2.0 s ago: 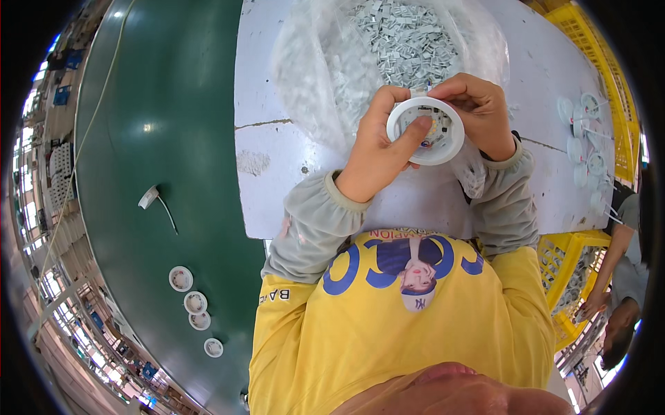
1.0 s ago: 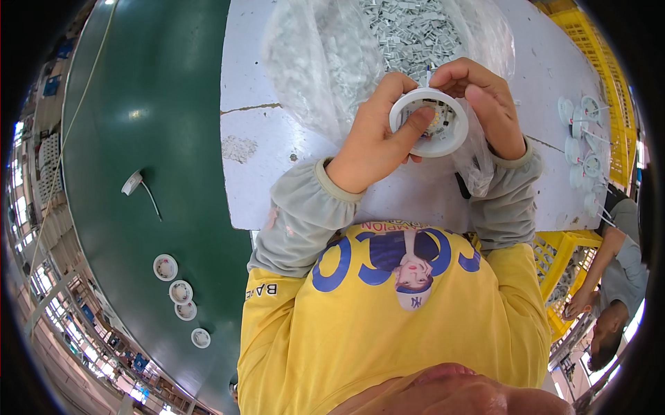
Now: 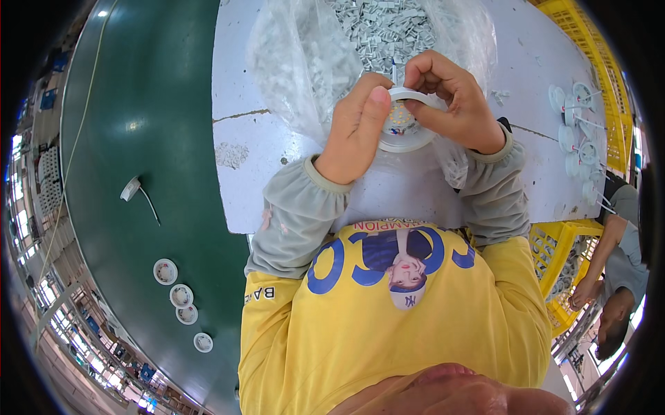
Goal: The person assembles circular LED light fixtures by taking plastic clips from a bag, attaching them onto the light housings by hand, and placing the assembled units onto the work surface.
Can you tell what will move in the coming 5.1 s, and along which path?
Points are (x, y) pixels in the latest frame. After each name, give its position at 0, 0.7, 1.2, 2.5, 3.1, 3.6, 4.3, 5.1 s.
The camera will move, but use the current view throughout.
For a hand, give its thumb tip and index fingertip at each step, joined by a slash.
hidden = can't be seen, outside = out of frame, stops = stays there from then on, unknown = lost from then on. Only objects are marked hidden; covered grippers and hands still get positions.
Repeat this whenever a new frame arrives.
round white LED light fixture: (403, 119) (365, 122) (359, 152) (352, 152) (352, 144) (354, 133) hidden hidden
left hand: (382, 89)/(393, 102) (338, 104)/(363, 95) (359, 106)/(374, 123) (356, 120)/(368, 111) (366, 106)/(373, 116) (305, 98)/(367, 102) (371, 93)/(388, 103) (169, 205)/(174, 196)
right hand: (414, 107)/(408, 84) (415, 141)/(398, 96) (396, 146)/(378, 120) (389, 155)/(394, 140) (386, 173)/(387, 139) (390, 149)/(394, 122) (610, 207)/(616, 205) (598, 179)/(600, 170)

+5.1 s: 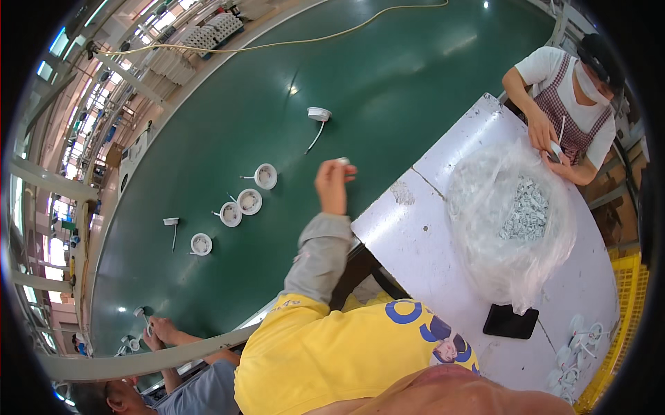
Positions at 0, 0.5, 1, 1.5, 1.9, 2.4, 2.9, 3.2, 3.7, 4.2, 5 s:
round white LED light fixture: (266, 176) (266, 176) (294, 176) (500, 182) (533, 245) (531, 259) (533, 247) (536, 252) (525, 256) (530, 252) (537, 249)
small white plastic clip: hidden hidden hidden (522, 236) (535, 262) (529, 267) (523, 272) (531, 271) (525, 274) (519, 276) (528, 273)
left hand: (340, 162)/(345, 163) (253, 175)/(238, 170) (293, 175)/(290, 172) (482, 169)/(485, 165) (514, 247)/(520, 230) (509, 262)/(521, 240) (516, 235)/(518, 238) (518, 250)/(521, 241) (513, 263)/(518, 256) (510, 261)/(516, 253) (515, 256)/(522, 238)
right hand: (572, 384)/(576, 380) (583, 339)/(584, 333) (515, 239)/(518, 227) (522, 241)/(528, 237) (534, 266)/(534, 260) (515, 280)/(520, 275) (515, 276)/(521, 270) (527, 276)/(531, 268) (509, 279)/(515, 274) (516, 285)/(522, 280) (524, 281)/(536, 264)

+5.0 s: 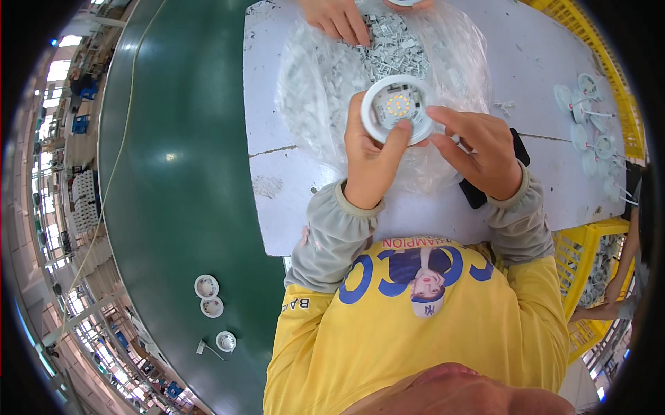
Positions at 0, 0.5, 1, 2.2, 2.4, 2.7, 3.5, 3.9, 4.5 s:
round white LED light fixture: (399, 110) (419, 107) (413, 111) (400, 119) (401, 122) (399, 126) (409, 137) (418, 136) (428, 140)
small white plastic clip: (439, 128) hidden hidden (461, 115) (456, 100) (450, 111) (446, 113) (425, 102) (421, 104)
left hand: (404, 124)/(393, 93) (420, 134)/(406, 92) (411, 134)/(399, 95) (385, 105)/(398, 101) (385, 106)/(397, 103) (380, 112)/(389, 107) (409, 123)/(408, 117) (417, 125)/(419, 120) (427, 131)/(423, 112)
right hand: (443, 138)/(436, 109) (439, 148)/(435, 96) (432, 148)/(429, 98) (462, 104)/(461, 108) (460, 99)/(458, 94) (456, 122)/(453, 110) (457, 113)/(456, 104) (442, 116)/(429, 106) (443, 108)/(434, 106)

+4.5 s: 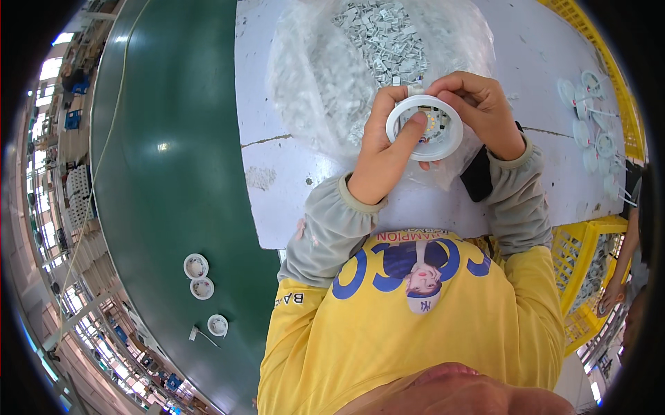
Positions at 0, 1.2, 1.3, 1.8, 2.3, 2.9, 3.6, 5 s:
round white LED light fixture: (424, 128) (434, 130) (435, 130) (436, 131) (438, 129) (441, 134) (440, 140) (446, 144)
left hand: (423, 118)/(420, 99) (431, 119)/(428, 102) (433, 119)/(430, 104) (435, 120)/(431, 105) (438, 118)/(431, 101) (428, 119)/(431, 108) (419, 110)/(429, 117) (428, 115)/(437, 124)
right hand: (441, 95)/(432, 92) (450, 97)/(454, 83) (452, 97)/(457, 84) (455, 99)/(453, 86) (462, 122)/(444, 108) (452, 120)/(447, 114) (447, 125)/(451, 122) (450, 131)/(451, 130)

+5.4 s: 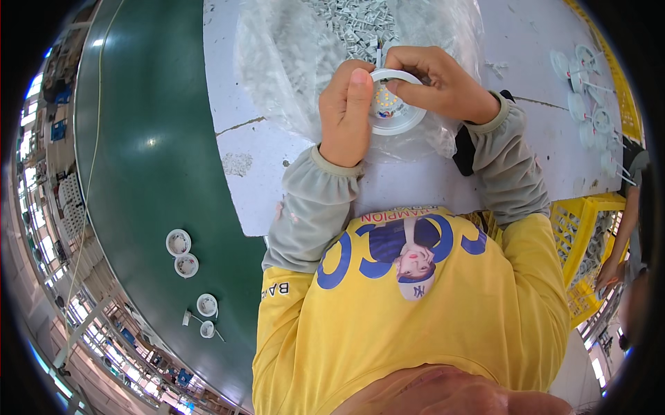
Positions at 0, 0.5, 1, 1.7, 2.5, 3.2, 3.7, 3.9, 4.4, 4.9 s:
round white LED light fixture: (392, 102) (398, 99) (407, 109) (410, 103) (387, 198) (370, 179) (381, 192) (394, 201) (394, 206) (394, 198)
left hand: (360, 71)/(380, 80) (370, 71)/(386, 76) (378, 81)/(390, 86) (378, 100)/(386, 84) (415, 141)/(407, 138) (328, 104)/(390, 112) (386, 123)/(397, 125) (363, 151)/(389, 128) (387, 138)/(401, 126) (393, 143)/(414, 109)
right hand: (396, 87)/(400, 87) (400, 85)/(400, 83) (409, 94)/(406, 91) (419, 93)/(416, 89) (447, 207)/(435, 176) (422, 230)/(403, 157) (438, 228)/(441, 200) (449, 205)/(454, 184) (452, 220)/(454, 196) (544, 198)/(544, 179)

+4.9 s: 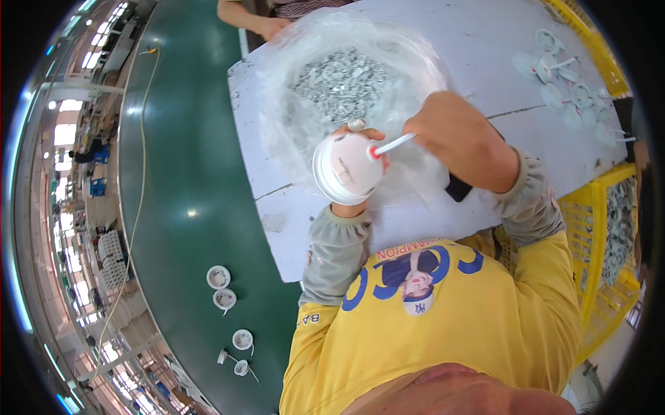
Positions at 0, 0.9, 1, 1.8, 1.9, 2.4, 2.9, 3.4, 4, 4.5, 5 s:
round white LED light fixture: (224, 299) (224, 299) (224, 299) (224, 299) (224, 293) (226, 244) (203, 238) (253, 206) (281, 194) (305, 196) (310, 163)
left hand: (347, 147)/(358, 130) (363, 148)/(368, 142) (362, 148)/(367, 141) (226, 283)/(218, 287) (223, 284)/(217, 287) (227, 246)/(214, 243) (200, 240)/(195, 238) (257, 185)/(251, 170) (282, 180)/(301, 167) (308, 192)/(329, 170) (309, 160)/(297, 142)
right hand: (429, 138)/(420, 128) (601, 198)/(603, 196) (601, 186)/(603, 184) (379, 109)/(365, 108) (358, 118)/(344, 115) (381, 116)/(364, 101) (376, 115)/(367, 107) (369, 121)/(369, 114) (373, 122)/(368, 110) (380, 117)/(373, 113) (392, 130)/(377, 108)

